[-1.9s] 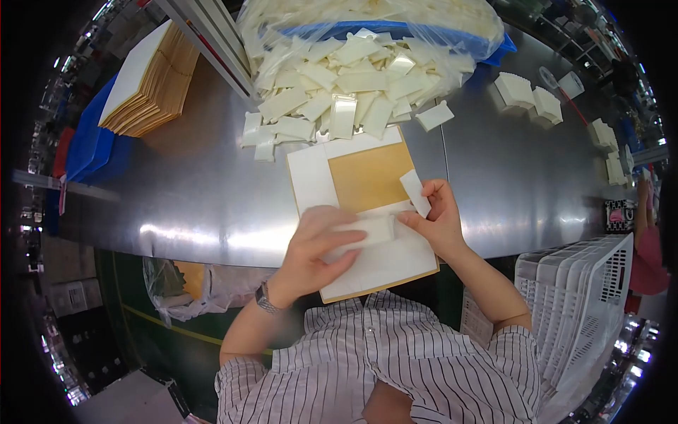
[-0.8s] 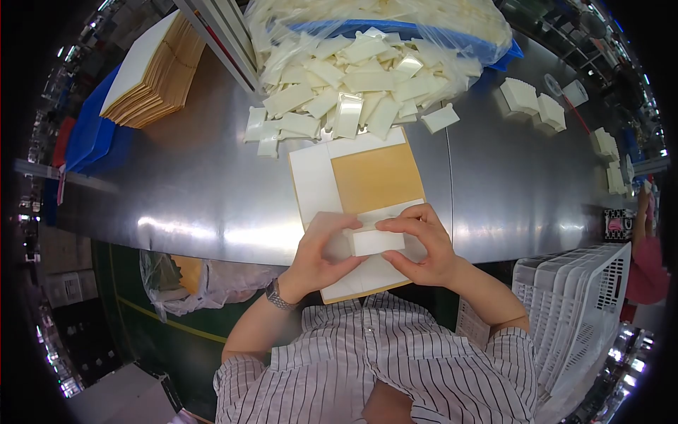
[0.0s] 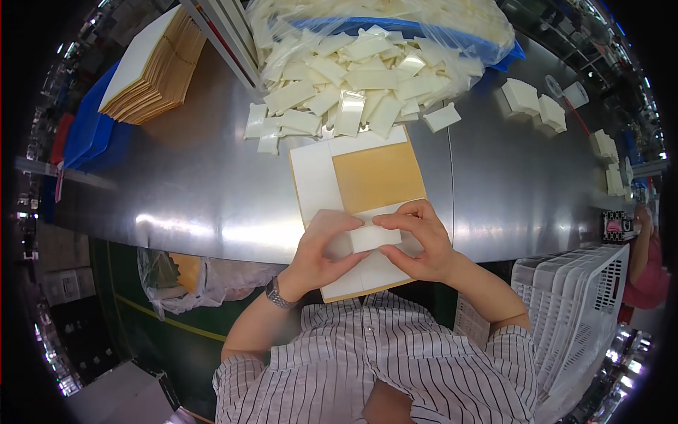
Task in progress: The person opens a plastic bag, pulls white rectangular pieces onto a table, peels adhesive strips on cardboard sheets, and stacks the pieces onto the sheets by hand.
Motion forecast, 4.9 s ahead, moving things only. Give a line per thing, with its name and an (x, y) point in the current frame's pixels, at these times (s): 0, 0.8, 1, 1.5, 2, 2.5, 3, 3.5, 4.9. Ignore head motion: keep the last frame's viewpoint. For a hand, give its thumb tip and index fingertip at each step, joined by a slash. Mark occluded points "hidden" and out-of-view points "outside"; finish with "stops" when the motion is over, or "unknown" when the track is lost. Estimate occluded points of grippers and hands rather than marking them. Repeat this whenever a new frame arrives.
white adhesive pad: (322, 201) (322, 201) (322, 201) (322, 201) (322, 201) (325, 198) (423, 124) (428, 188) (380, 240)
glossy cream plastic piece: (349, 112) (349, 112) (349, 112) (349, 112) (349, 112) (349, 112) (349, 112) (333, 130) hidden
left hand: (360, 253)/(359, 222) (360, 253)/(360, 226) (361, 253)/(361, 230) (361, 255)/(362, 237) (351, 248)/(370, 238) (353, 248)/(372, 241) (355, 193)/(352, 173) (331, 146)/(325, 127) (366, 256)/(360, 217)
right hand: (388, 247)/(384, 221) (385, 247)/(385, 227) (385, 248)/(384, 229) (396, 243)/(397, 204) (394, 243)/(393, 220) (340, 198)/(326, 189) (442, 136)/(433, 127) (440, 196)/(437, 200) (388, 253)/(390, 226)

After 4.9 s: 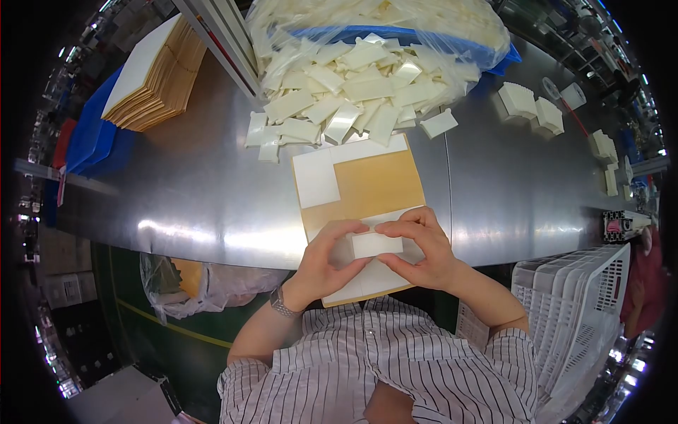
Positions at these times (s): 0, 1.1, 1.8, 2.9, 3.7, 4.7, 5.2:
white adhesive pad: (319, 195) (319, 195) (348, 119) (408, 192) (390, 239) (379, 241) (382, 239)
glossy cream plastic piece: (341, 122) (341, 122) hidden (377, 238) (361, 243) hidden hidden
left hand: (364, 261)/(358, 223) (367, 258)/(378, 243) (369, 259)/(377, 240) (354, 260)/(367, 248) (365, 259)/(361, 219) (367, 260)/(368, 247) (367, 261)/(378, 247)
right hand: (385, 258)/(387, 231) (390, 250)/(387, 224) (367, 101)/(351, 100) (416, 208)/(421, 211) (400, 251)/(405, 229) (394, 256)/(396, 227) (396, 220)/(388, 204)

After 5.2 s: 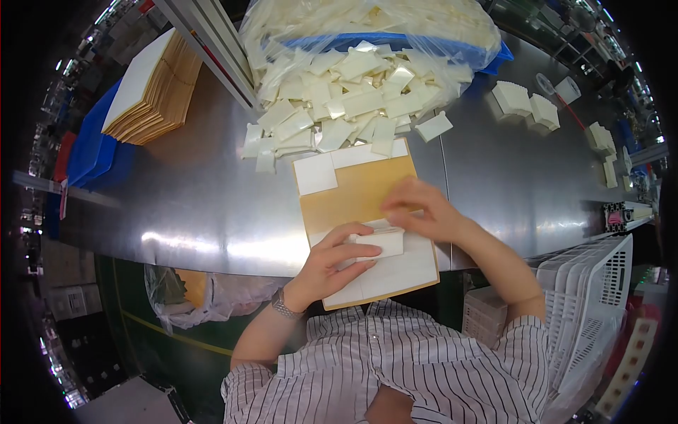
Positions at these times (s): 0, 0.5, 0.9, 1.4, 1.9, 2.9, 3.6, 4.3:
white adhesive pad: (317, 181) (308, 120) (402, 154) (421, 199) (410, 202) (411, 203) (417, 198) (389, 247)
glossy cream plastic piece: hidden hidden (291, 130) (330, 233) (338, 245) (327, 224) (388, 243) hidden
left hand: (368, 266)/(378, 251) (372, 267)/(380, 247) (297, 140)/(291, 121) (333, 227)/(336, 214) (323, 237)/(315, 222) (323, 247)/(318, 230) (374, 264)/(377, 252) (370, 261)/(363, 227)
right hand: (395, 225)/(386, 209) (322, 108)/(315, 107) (430, 165)/(422, 159) (433, 210)/(432, 212) (417, 218)/(420, 219) (417, 220)/(421, 219) (421, 215)/(421, 208) (401, 260)/(408, 244)

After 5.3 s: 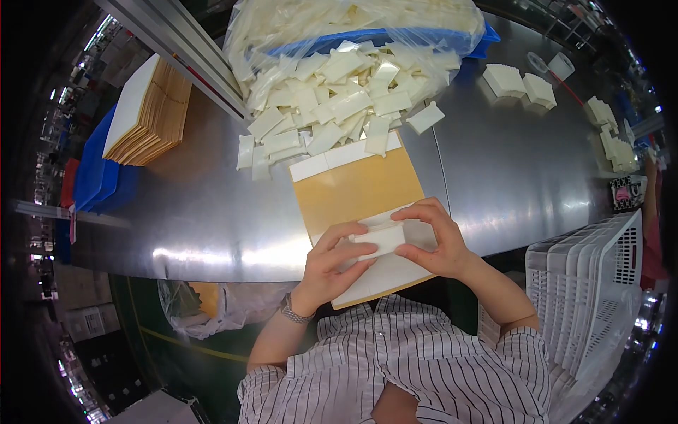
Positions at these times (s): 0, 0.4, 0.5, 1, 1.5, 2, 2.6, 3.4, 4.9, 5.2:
white adhesive pad: (308, 169) (308, 169) (308, 169) (300, 170) (362, 118) (442, 185) (423, 196) (384, 241) (380, 234) (379, 230)
glossy cream plastic piece: hidden hidden hidden hidden hidden (245, 143) (379, 231) (354, 243) hidden hidden
left hand: (368, 263)/(373, 247) (368, 262)/(379, 248) (369, 261)/(380, 248) (366, 259)/(377, 246) (287, 176)/(270, 151) (246, 153)/(245, 143) (366, 259)/(377, 243) (366, 257)/(357, 217) (367, 257)/(369, 241) (370, 257)/(377, 240)
right hand: (399, 252)/(400, 216) (384, 214)/(376, 198) (344, 182)/(336, 169) (299, 157)/(302, 149) (374, 105)/(366, 99) (442, 190)/(442, 167) (416, 217)/(429, 201) (398, 253)/(399, 229) (399, 244)/(400, 214) (399, 238)/(395, 221)

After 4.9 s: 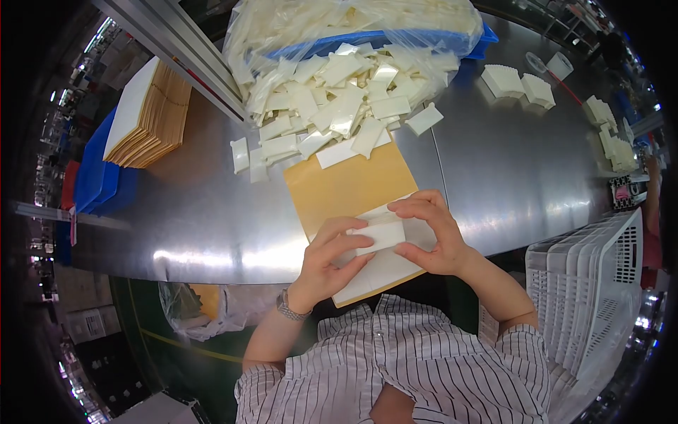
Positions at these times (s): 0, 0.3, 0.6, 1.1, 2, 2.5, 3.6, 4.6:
white adhesive pad: (335, 155) (335, 155) (335, 155) (345, 92) (441, 178) (433, 187) (412, 209) (379, 237)
glossy cream plastic piece: hidden hidden hidden hidden (343, 124) (331, 226) (377, 238) hidden
left hand: (367, 258)/(368, 242) (370, 258)/(376, 241) (368, 251)/(378, 227) (371, 253)/(378, 230) (333, 133)/(347, 119) (329, 238)/(322, 216) (366, 259)/(356, 223) (367, 257)/(364, 236)
right hand: (399, 245)/(399, 215) (398, 239)/(394, 222) (392, 217)/(381, 204) (355, 108)/(356, 101) (444, 194)/(450, 163) (423, 210)/(440, 195) (422, 226)/(424, 209) (392, 251)/(394, 235)

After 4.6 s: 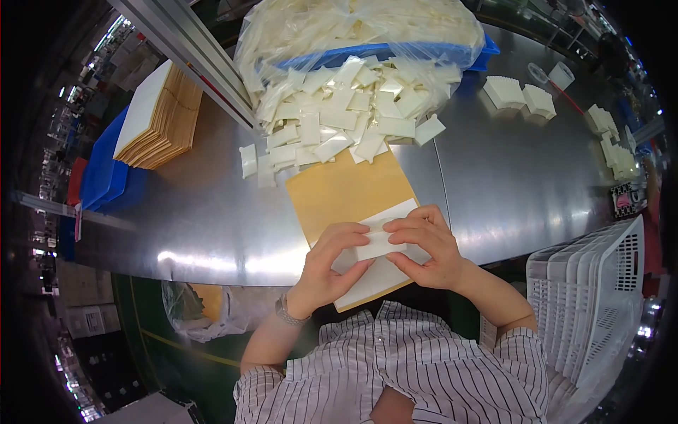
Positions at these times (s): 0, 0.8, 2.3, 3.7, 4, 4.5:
white adhesive pad: hidden hidden (439, 197) (383, 247) stops
glossy cream plastic piece: hidden hidden (323, 149) (354, 247) hidden hidden
left hand: (369, 261)/(366, 240) (360, 255)/(374, 244) (310, 164)/(315, 148) (364, 263)/(354, 226) (364, 263)/(355, 226) (365, 262)/(363, 244)
right hand: (393, 256)/(395, 239) (400, 237)/(393, 222) (440, 194)/(451, 156) (396, 259)/(397, 245) (394, 258)/(394, 244) (393, 256)/(391, 237)

